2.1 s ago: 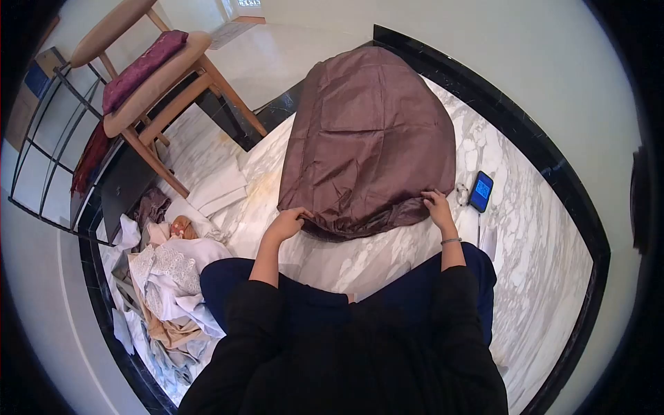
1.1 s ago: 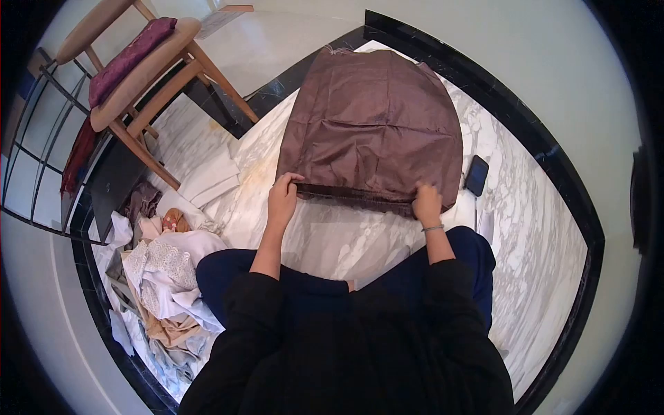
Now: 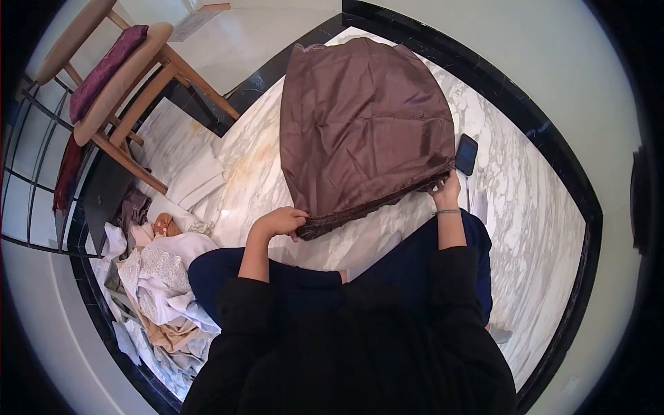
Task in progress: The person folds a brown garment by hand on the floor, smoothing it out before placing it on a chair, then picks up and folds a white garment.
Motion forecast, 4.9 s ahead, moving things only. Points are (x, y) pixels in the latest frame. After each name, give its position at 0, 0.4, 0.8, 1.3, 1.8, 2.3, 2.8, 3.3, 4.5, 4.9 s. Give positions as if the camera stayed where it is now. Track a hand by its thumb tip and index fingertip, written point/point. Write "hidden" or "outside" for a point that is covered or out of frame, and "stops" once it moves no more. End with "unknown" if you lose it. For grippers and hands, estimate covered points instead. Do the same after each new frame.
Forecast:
brown satin skirt: (365, 130) (360, 144) (349, 138) (331, 143) (330, 143) (330, 144) (331, 144) (330, 143) (318, 111) (224, 217)
left hand: (300, 222)/(308, 225) (331, 234)/(329, 234) (332, 217)/(344, 207) (322, 206)/(325, 196) (322, 201)/(320, 192) (319, 200)/(321, 183) (312, 195)/(312, 184) (283, 176)/(279, 173) outside unknown
right hand: (452, 166)/(443, 165) (451, 157)/(437, 148) (406, 159)/(390, 154) (334, 210)/(329, 197) (341, 196)/(335, 191) (341, 198)/(333, 190) (343, 208)/(337, 189) (362, 191)/(350, 185) (416, 2)/outside unknown

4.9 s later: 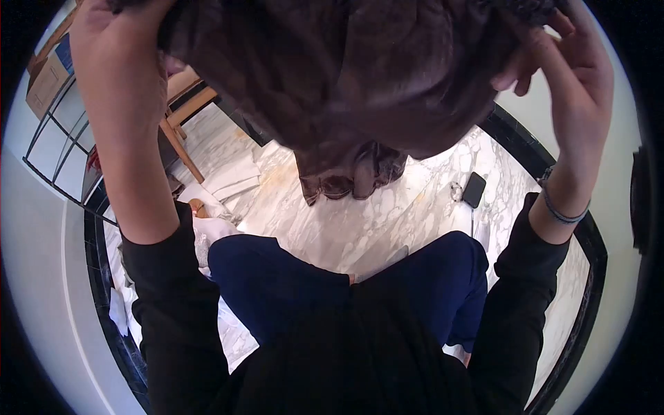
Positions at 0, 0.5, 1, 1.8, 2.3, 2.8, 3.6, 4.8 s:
brown satin skirt: (348, 83) (354, 128) (356, 153) (358, 185) (354, 82) (396, 121) (439, 228) (383, 194)
right hand: (523, 22)/outside outside unknown

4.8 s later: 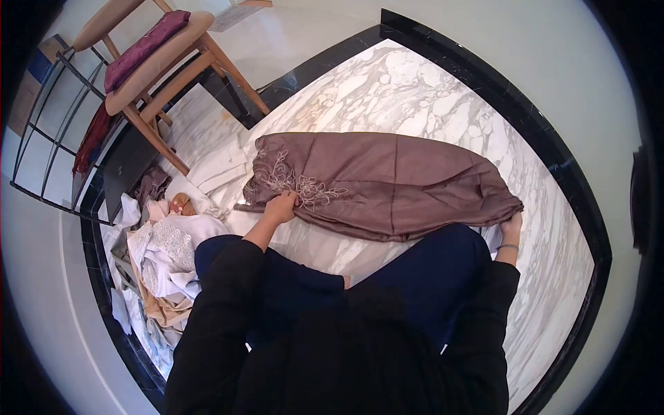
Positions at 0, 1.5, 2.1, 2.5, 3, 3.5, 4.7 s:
brown satin skirt: (384, 185) (324, 185) (320, 186) (324, 187) (322, 188) (324, 192) (327, 175)
left hand: (290, 207)/(292, 199) (251, 203)/(251, 204) (268, 188)/(256, 188) (272, 184)/(266, 189) (269, 184)/(270, 184) (265, 187)/(267, 185) (302, 210)/(302, 199)
right hand: (516, 199)/(509, 193) (273, 196)/(253, 181) (319, 191)/(325, 172) (385, 179)/(392, 171) (383, 181)/(387, 184) (386, 197)/(390, 197) (379, 208)/(377, 205)

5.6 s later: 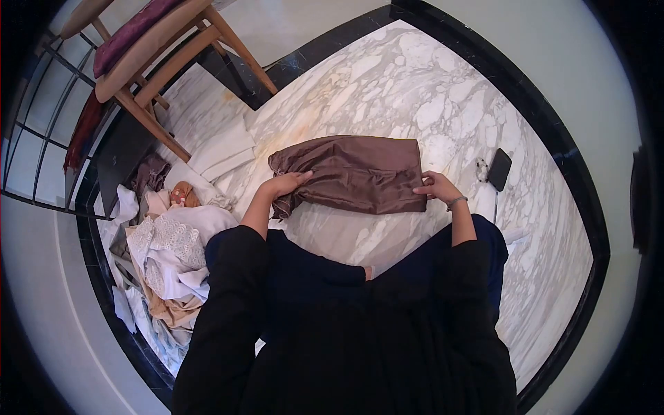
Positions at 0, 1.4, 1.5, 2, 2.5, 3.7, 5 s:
brown satin skirt: (351, 174) (346, 184) (347, 184) (350, 182) (353, 183) (379, 178) (360, 181)
left hand: (311, 183)/(309, 175) (277, 186)/(274, 178) (276, 185)/(273, 176) (356, 188)/(351, 166) (317, 177)/(306, 162) (369, 193)/(362, 171) (348, 170)/(338, 152)
right hand: (415, 185)/(417, 177) (416, 171)/(424, 156) (418, 174)/(426, 157) (363, 185)/(363, 160) (391, 174)/(400, 155) (441, 161)/(439, 164) (357, 182)/(363, 160)

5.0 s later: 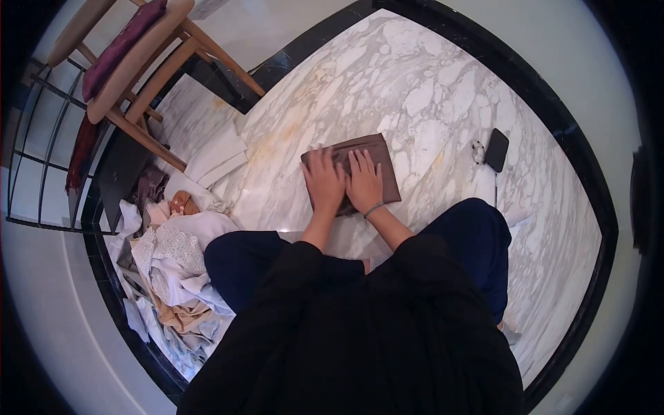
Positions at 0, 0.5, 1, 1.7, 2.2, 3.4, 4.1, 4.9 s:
brown satin skirt: (351, 174) (350, 174) (348, 178) (349, 177) (350, 176) (355, 178) (356, 170) (198, 134)
left hand: (337, 164)/(326, 148) (341, 173)/(332, 155) (322, 176)/(308, 161) (346, 184)/(337, 165) (350, 180)/(340, 161) (341, 184)/(320, 176) (338, 182)/(334, 174) (233, 163)/(243, 157)
right hand: (347, 175)/(351, 153) (356, 171)/(364, 149) (372, 173)/(390, 153) (358, 181)/(370, 159) (352, 181)/(353, 162) (375, 178)/(380, 176) (377, 168)/(363, 165) (222, 94)/(205, 105)

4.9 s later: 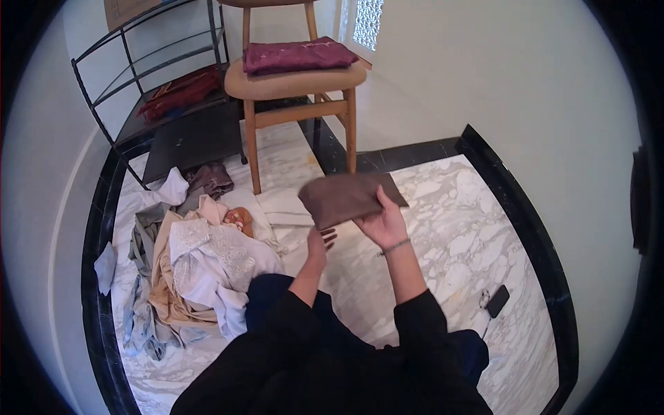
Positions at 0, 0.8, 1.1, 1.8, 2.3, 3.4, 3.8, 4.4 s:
brown satin skirt: (349, 198) (284, 46) (282, 49) (293, 55) stops
brown embroidered top: (211, 179) (211, 179) (211, 179) (211, 179) (204, 171) (424, 277) (397, 269) (392, 282)
left hand: (322, 225)/(329, 224) (354, 230)/(361, 230) (354, 228)/(361, 229) (317, 210)/(329, 207) (346, 226)/(353, 224) (328, 218)/(337, 220) (377, 274)/(378, 250) (390, 283)/(384, 289)
right hand: (383, 185)/(362, 180) (307, 43)/(298, 42) (307, 46)/(311, 46) (223, 198)/(225, 189) (221, 171)/(216, 174) (523, 277)/(522, 265) (412, 293)/(425, 272) (404, 297)/(405, 300)

